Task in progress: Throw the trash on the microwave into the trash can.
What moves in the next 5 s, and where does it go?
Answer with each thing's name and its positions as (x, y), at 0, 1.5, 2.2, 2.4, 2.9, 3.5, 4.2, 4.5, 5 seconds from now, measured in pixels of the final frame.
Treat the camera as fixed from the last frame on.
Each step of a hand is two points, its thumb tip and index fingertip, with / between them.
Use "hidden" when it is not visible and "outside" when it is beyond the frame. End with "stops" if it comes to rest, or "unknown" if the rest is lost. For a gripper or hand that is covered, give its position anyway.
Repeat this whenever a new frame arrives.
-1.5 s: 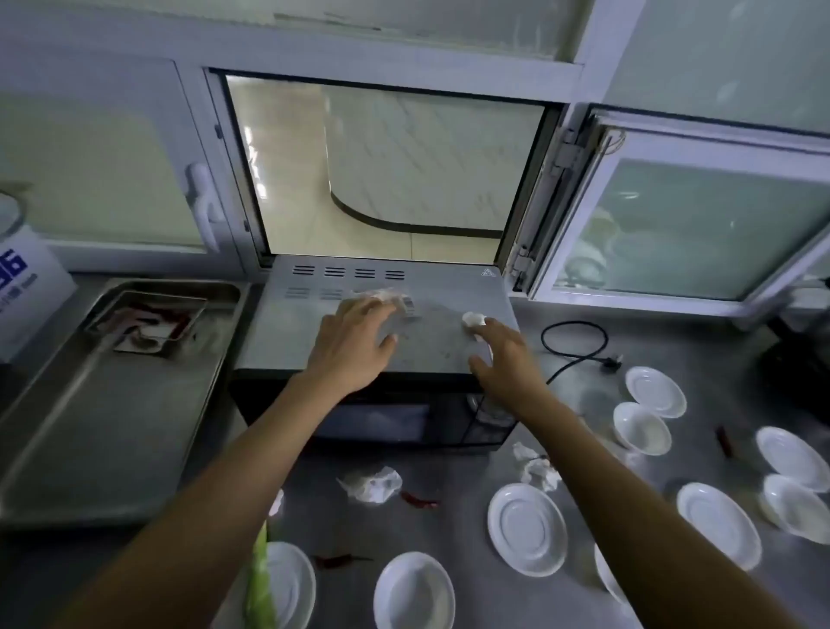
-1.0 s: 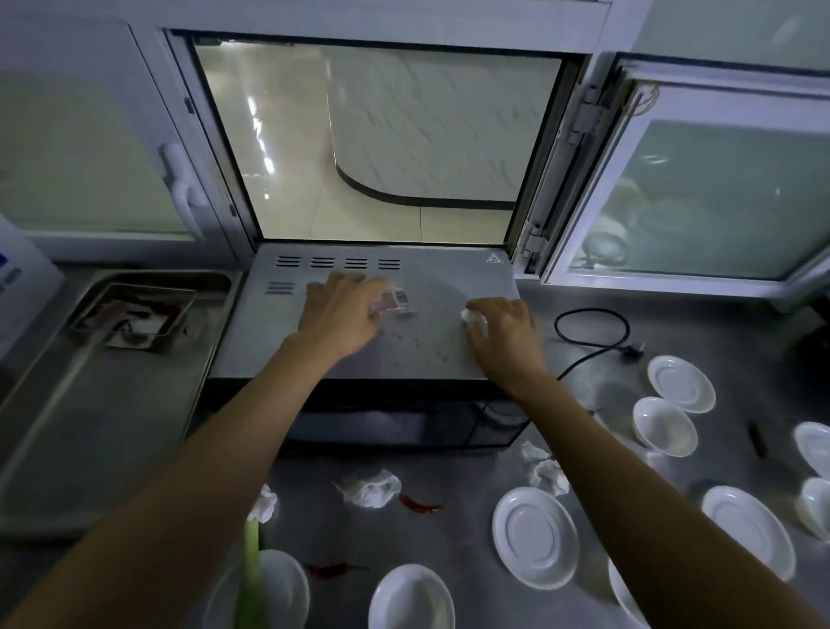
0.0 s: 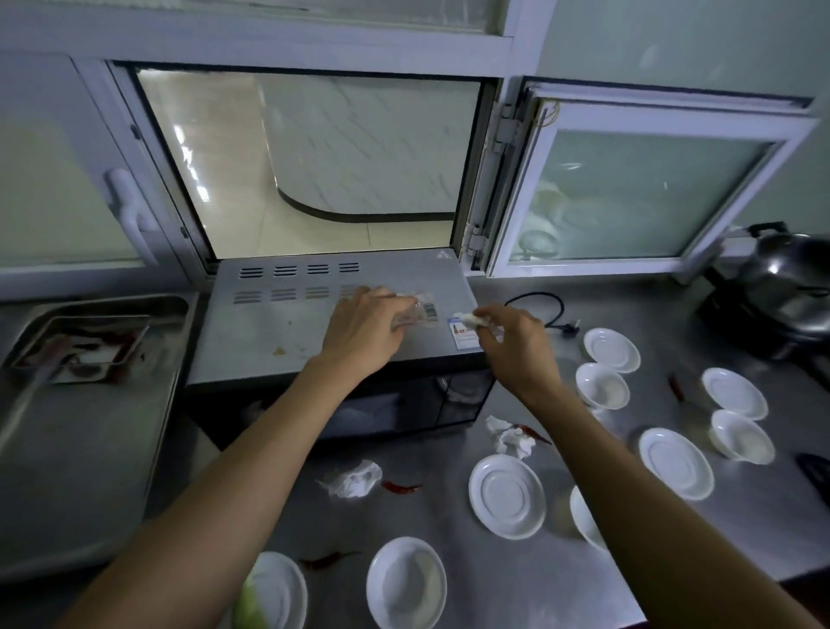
clear plastic wrapper: (419, 311) outside outside outside outside outside outside stops
small white tissue wad: (475, 322) outside outside outside outside outside outside outside hidden
left hand: (404, 324)/(414, 296) outside outside outside outside outside outside outside outside
right hand: (483, 328)/(478, 313) outside outside outside outside outside outside outside outside

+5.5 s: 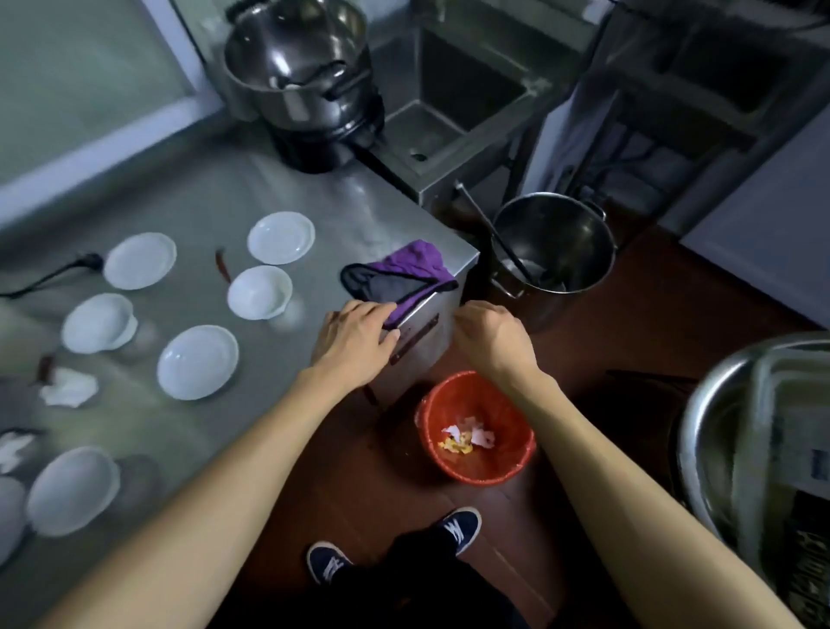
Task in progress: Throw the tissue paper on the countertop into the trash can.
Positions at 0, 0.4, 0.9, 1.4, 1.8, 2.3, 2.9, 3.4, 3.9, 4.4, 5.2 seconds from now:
left hand: (394, 331)/(390, 302) (210, 375)/(205, 348) (3, 464)/outside outside outside outside outside outside outside outside outside
right hand: (460, 329)/(452, 322) (275, 345)/(276, 326) (86, 413)/(88, 392) outside outside outside outside outside outside outside outside

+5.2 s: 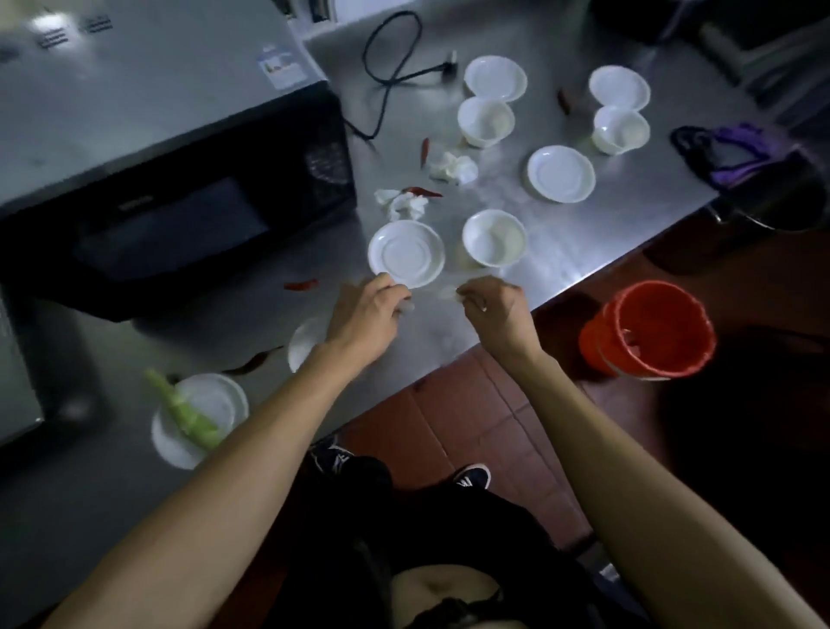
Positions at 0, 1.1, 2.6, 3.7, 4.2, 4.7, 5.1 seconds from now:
crumpled white tissue: (406, 306) (683, 292) (765, 291) (693, 303) hidden hidden hidden
crumpled white tissue: (450, 294) (743, 327) (783, 324) (702, 313) hidden hidden hidden
left hand: (393, 315)/(406, 302) (679, 292)/(688, 291) (757, 296)/(763, 297) (679, 314)/(677, 312) (765, 263)/(758, 261) outside (806, 201)/(790, 184)
right hand: (477, 304)/(464, 295) (763, 339)/(762, 332) (783, 337)/(773, 329) (690, 343)/(687, 341) (798, 293)/(790, 291) outside outside

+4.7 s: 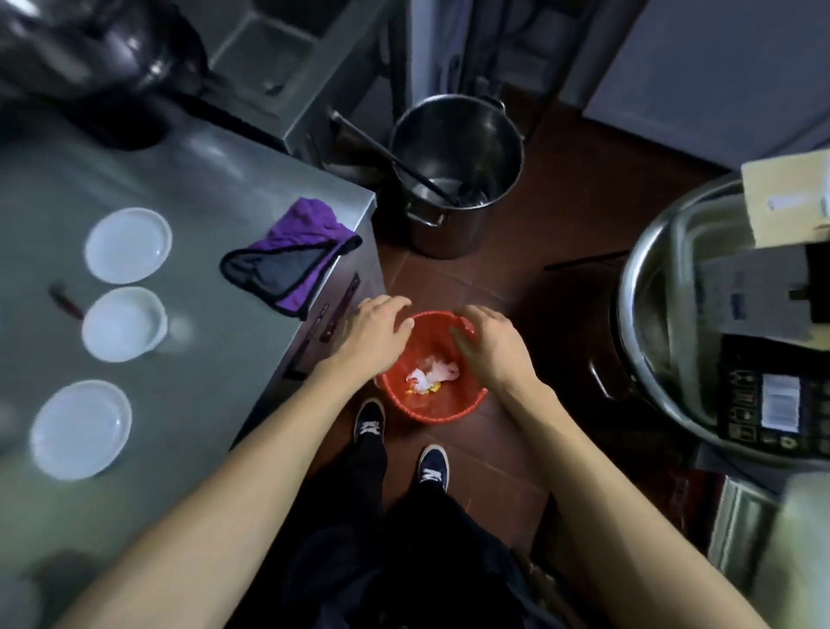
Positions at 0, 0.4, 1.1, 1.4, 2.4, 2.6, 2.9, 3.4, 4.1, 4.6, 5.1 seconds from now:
crumpled white tissue: outside outside outside outside outside outside outside outside outside outside (0, 549)
left hand: (410, 319)/(406, 302) (307, 375)/(295, 345) (22, 605)/outside outside outside outside outside outside outside outside outside
right hand: (455, 330)/(456, 322) (372, 348)/(365, 332) (106, 530)/(82, 499) outside outside outside outside outside outside outside (12, 570)/(4, 558)

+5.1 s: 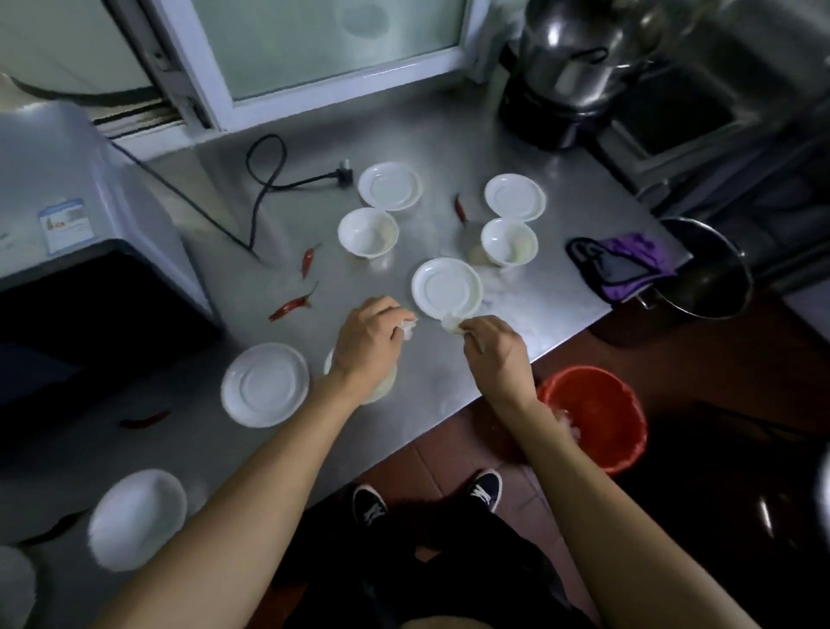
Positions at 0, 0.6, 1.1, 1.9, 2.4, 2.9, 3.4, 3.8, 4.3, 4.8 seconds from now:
crumpled white tissue: (407, 328) (612, 374) (656, 402) (591, 404) (557, 422) (547, 426) (552, 421) stops
crumpled white tissue: (453, 323) (653, 412) (679, 444) (621, 433) (582, 446) (567, 447) (570, 427) stops
left hand: (387, 330)/(406, 320) (639, 373)/(658, 374) (703, 399)/(719, 401) (633, 388)/(645, 390) (593, 407)/(601, 409) (577, 419)/(583, 416) (603, 401)/(598, 395) (676, 369)/(672, 353) (694, 336)/(678, 314) (587, 341)/(568, 319)
right hand: (472, 337)/(462, 329) (699, 440)/(694, 424) (741, 468)/(731, 453) (669, 435)/(664, 425) (625, 440)/(618, 434) (601, 441)/(597, 437) (629, 425)/(626, 421) (702, 399)/(697, 393) (751, 351)/(740, 350) (652, 349)/(633, 325)

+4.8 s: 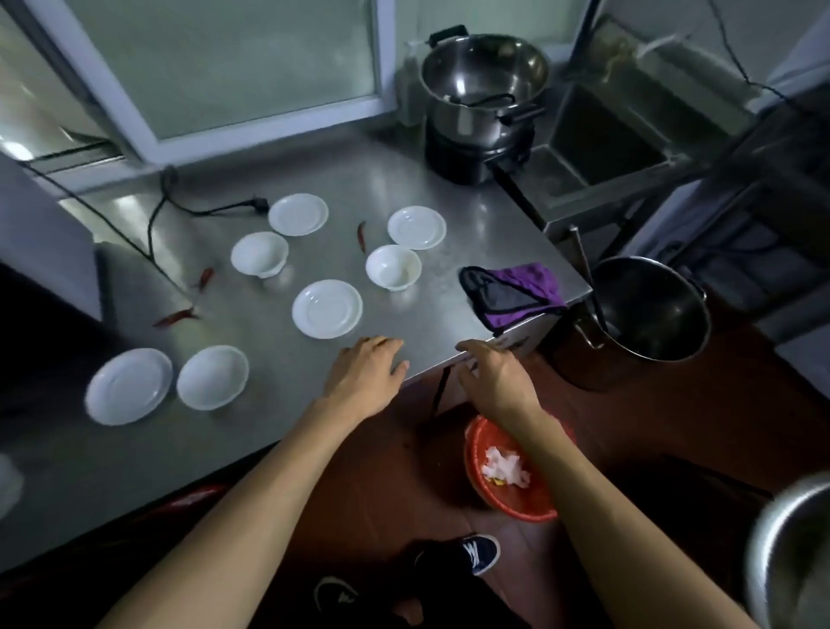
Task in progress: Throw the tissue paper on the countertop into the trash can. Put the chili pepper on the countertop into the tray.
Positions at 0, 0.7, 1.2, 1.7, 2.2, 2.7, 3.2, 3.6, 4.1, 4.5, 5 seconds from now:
red chili pepper: hidden (18, 411) (18, 411) (18, 411) (18, 411) (18, 411) (14, 417) outside outside outside outside
left hand: (405, 359)/(399, 338) (142, 442)/(145, 422) (71, 406)/(71, 391) outside outside outside outside outside outside outside outside
right hand: (467, 370)/(459, 347) (220, 412)/(224, 389) (135, 367)/(131, 355) (49, 392)/(40, 385) outside outside (5, 411)/(2, 408) outside outside outside outside

